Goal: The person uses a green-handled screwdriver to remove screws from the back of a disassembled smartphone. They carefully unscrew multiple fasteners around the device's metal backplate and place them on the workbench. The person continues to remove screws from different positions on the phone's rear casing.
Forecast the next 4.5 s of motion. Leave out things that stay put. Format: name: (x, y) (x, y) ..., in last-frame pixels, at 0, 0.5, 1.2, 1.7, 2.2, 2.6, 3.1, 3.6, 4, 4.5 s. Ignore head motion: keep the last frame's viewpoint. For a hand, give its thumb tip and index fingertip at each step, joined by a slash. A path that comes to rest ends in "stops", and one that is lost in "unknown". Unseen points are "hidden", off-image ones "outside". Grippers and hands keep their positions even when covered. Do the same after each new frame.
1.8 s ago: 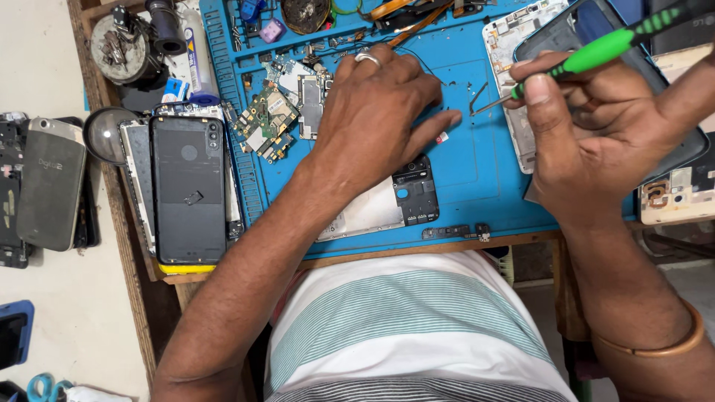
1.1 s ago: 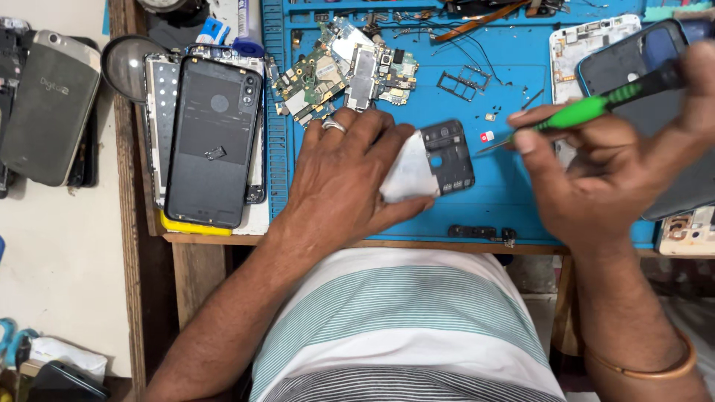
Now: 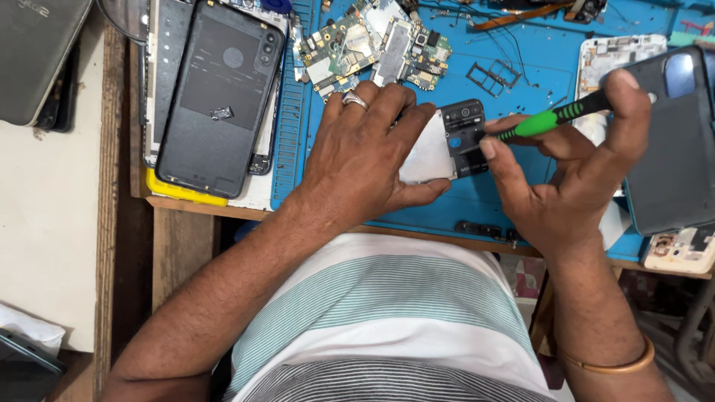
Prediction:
green-handled screwdriver: (536, 124) (533, 145) (533, 140) (518, 154) (548, 112) (628, 116) (627, 118) (584, 130) (554, 139) (538, 147)
opened black smartphone with silver metal backplate: (420, 150) (416, 149) (417, 149) (417, 150) (416, 151) (423, 149) (432, 148) (436, 148) (436, 148) (431, 151)
left hand: (439, 192)/(423, 114) (441, 192)/(424, 110) (441, 191)/(423, 110) (440, 192)/(422, 110) (441, 197)/(422, 113) (440, 193)/(428, 108) (445, 196)/(434, 110) (453, 196)/(440, 112) (454, 197)/(437, 113) (447, 197)/(435, 110)
right hand: (500, 146)/(612, 106) (500, 157)/(613, 112) (496, 152)/(600, 111) (486, 154)/(577, 141) (511, 131)/(632, 77) (561, 153)/(708, 136) (555, 145)/(668, 117) (529, 150)/(647, 97) (502, 158)/(627, 102) (494, 159)/(602, 129)

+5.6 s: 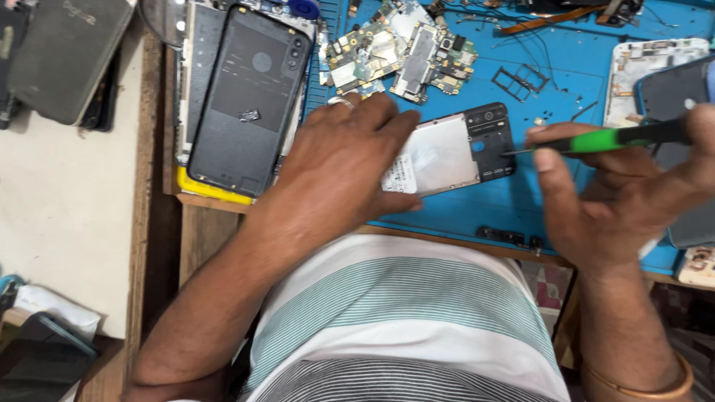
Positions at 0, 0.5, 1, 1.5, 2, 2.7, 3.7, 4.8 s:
green-handled screwdriver: (593, 141) (585, 145) (596, 139) (595, 139) (592, 149) (596, 159) hidden (680, 143)
opened black smartphone with silver metal backplate: (438, 155) (439, 153) (445, 149) (447, 146) (450, 149) (469, 118) (465, 136) (487, 99)
left hand: (410, 210)/(409, 120) (392, 211)/(373, 126) (411, 180)/(404, 138) (394, 151)/(402, 135) (395, 146)/(407, 142) (394, 157)/(409, 143) (412, 216)/(417, 147) (449, 197)/(440, 135)
right hand: (544, 156)/(674, 131) (539, 161)/(678, 138) (543, 156)/(683, 123) (537, 155)/(549, 146) (544, 156)/(558, 153) (556, 161)/(587, 155) (580, 168)/(658, 114) (660, 168)/(638, 163)

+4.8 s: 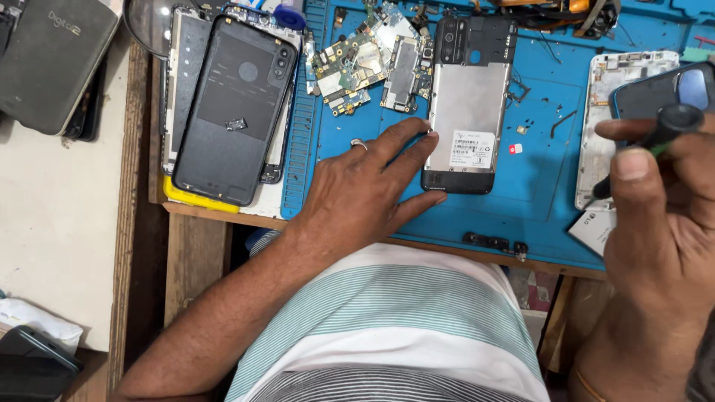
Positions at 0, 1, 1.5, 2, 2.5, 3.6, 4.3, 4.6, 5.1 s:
green-handled screwdriver: (654, 147) (576, 174) (602, 168) (537, 168) (527, 175) (524, 172) (506, 190) stops
left hand: (435, 203)/(424, 142) (437, 199)/(438, 149) (433, 198)/(441, 147) (425, 199)/(433, 147) (430, 201)/(435, 151) (425, 199)/(430, 149) (421, 200)/(429, 150) (425, 201)/(427, 150) (428, 200)/(430, 149)
right hand: (635, 173)/(615, 167) (572, 175)/(655, 153) (565, 174)/(686, 135) (516, 176)/(606, 140) (500, 185)/(591, 149) (495, 182)/(582, 146) (482, 194)/(552, 169) (481, 193)/(549, 162) (471, 194)/(546, 162)

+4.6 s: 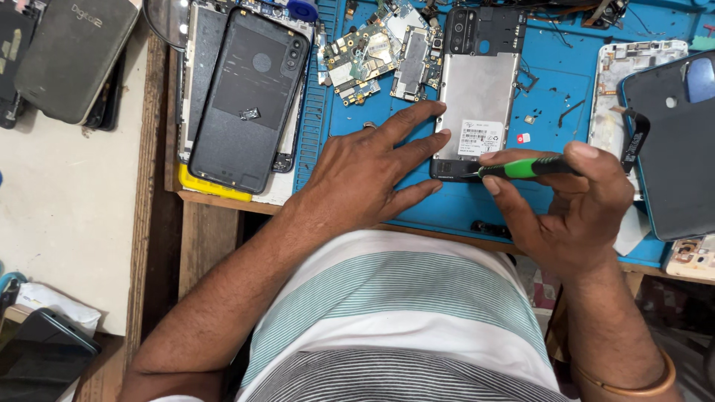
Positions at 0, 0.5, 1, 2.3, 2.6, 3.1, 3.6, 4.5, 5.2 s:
green-handled screwdriver: (520, 169) (518, 169) (511, 170) (512, 170) (493, 184) (506, 173) (514, 165) (512, 162) (514, 159)
right hand: (493, 178)/(563, 140) (482, 181)/(559, 142) (484, 177)/(554, 145) (477, 175)/(557, 141) (475, 189)/(528, 161) (469, 187)/(542, 149) (477, 175)/(558, 136) (485, 180)/(549, 132) (489, 177)/(558, 127)

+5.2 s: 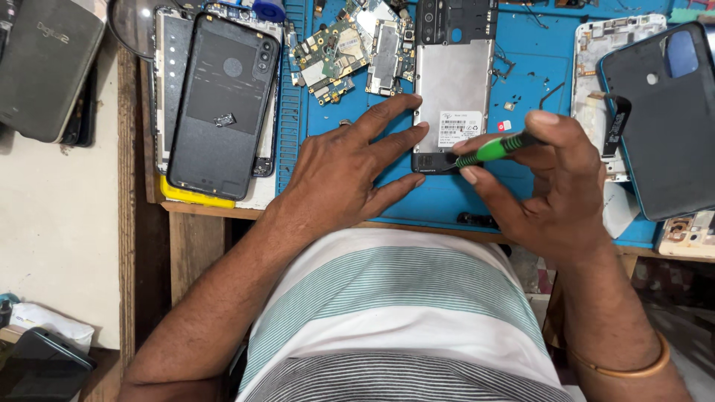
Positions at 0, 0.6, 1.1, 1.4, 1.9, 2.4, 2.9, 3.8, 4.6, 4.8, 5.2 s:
green-handled screwdriver: (492, 150) (535, 130) (532, 122) (566, 107) (495, 149) (567, 115) (488, 158) (430, 230) (465, 185) (484, 183) (599, 140)
opened black smartphone with silver metal backplate: (454, 84) (457, 83) (463, 82) (460, 87) (469, 139) (482, 116) (474, 116) (441, 179) (465, 145) (470, 147) (551, 112)
left hand: (419, 183)/(416, 132) (423, 182)/(423, 133) (427, 195)/(431, 160) (428, 189)/(417, 121) (430, 206)/(431, 156) (426, 199)/(421, 147) (441, 211)/(412, 140) (416, 256)/(390, 203) (433, 239)/(398, 173) (439, 235)/(406, 168) (476, 204)/(480, 87)
right hand: (469, 169)/(531, 115) (497, 153)/(590, 88) (504, 157)/(585, 63) (531, 130)/(623, 47) (484, 183)/(526, 81) (531, 145)/(651, 65) (459, 173)/(533, 127) (411, 241)/(447, 214) (440, 209)/(504, 169) (458, 200)/(542, 154) (536, 159)/outside

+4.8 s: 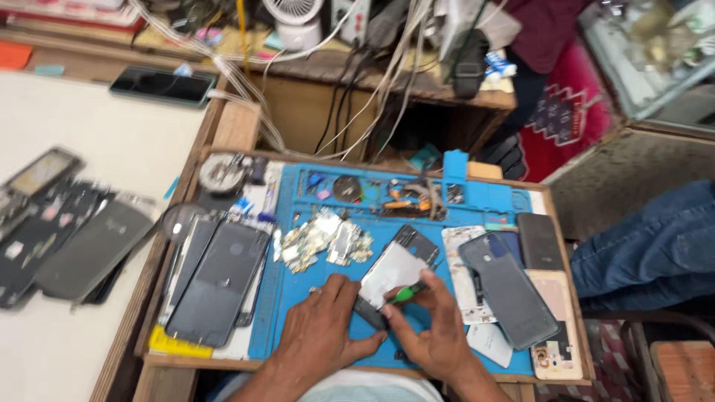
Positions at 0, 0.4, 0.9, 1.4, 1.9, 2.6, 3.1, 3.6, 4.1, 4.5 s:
green-handled screwdriver: (404, 294) (454, 263) (426, 264) (410, 266) (398, 282) (400, 277) stops
opened black smartphone with silver metal backplate: (393, 275) (427, 249) (416, 245) (407, 250) (404, 255) (403, 254) (403, 255) (400, 255) stops
left hand: (382, 339)/(356, 291) (402, 309)/(391, 238) (394, 305)/(374, 264) (391, 312)/(368, 274) (390, 312)/(366, 277) (389, 312)/(366, 277) (387, 314)/(365, 277) (385, 314)/(364, 278) stops
right hand: (392, 312)/(428, 269) (431, 280)/(491, 249) (408, 276)/(451, 243) (396, 285)/(429, 243) (381, 293)/(406, 264) (383, 288)/(412, 257) stops

